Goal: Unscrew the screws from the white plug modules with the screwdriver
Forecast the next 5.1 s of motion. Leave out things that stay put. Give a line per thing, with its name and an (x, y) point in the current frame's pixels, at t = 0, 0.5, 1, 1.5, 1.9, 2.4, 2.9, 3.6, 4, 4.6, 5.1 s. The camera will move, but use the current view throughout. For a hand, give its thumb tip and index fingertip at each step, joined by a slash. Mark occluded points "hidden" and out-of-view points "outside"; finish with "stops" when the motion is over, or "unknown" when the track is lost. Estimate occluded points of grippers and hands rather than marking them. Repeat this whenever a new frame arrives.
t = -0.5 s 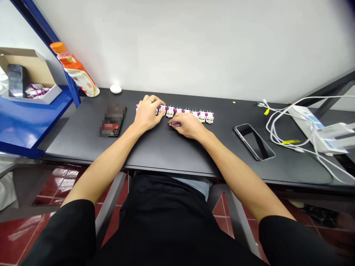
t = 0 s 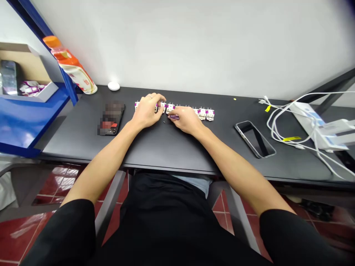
small purple-handled screwdriver: (179, 119) (182, 115) (182, 115) (191, 103) (190, 105) (190, 106) (189, 107) (185, 115) (184, 117) (184, 120) (187, 117)
white and purple plug module: (178, 107) (178, 110) (178, 121) (178, 127) (178, 127) (178, 127) (179, 127) (180, 128) stops
left hand: (162, 109)/(165, 105) (167, 119)/(167, 121) (169, 119)/(175, 114) (175, 128)/(175, 124) (174, 129)/(175, 123) (174, 129)/(175, 123) (175, 131)/(176, 125) (176, 132)/(178, 126) (175, 132)/(178, 127) (173, 135)/(179, 132) (171, 133)/(179, 129)

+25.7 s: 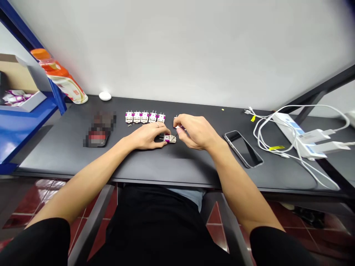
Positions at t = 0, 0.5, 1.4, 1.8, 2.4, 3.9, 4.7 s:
small purple-handled screwdriver: (180, 129) (180, 129) (179, 128) (179, 129) (179, 129) (192, 114) (180, 122)
white and purple plug module: (170, 139) (170, 139) (169, 137) (169, 137) (169, 137) (165, 128) (167, 121)
left hand: (166, 142)/(169, 136) (166, 142)/(169, 136) (165, 140)/(167, 135) (165, 141)/(167, 135) (165, 140)/(170, 141) (159, 129)/(171, 132) (165, 125)/(168, 110)
right hand: (180, 128)/(174, 127) (176, 127)/(174, 125) (179, 124)/(174, 123) (180, 125)/(173, 124) (178, 124)/(173, 124) (187, 107)/(182, 105) (168, 123)/(172, 130)

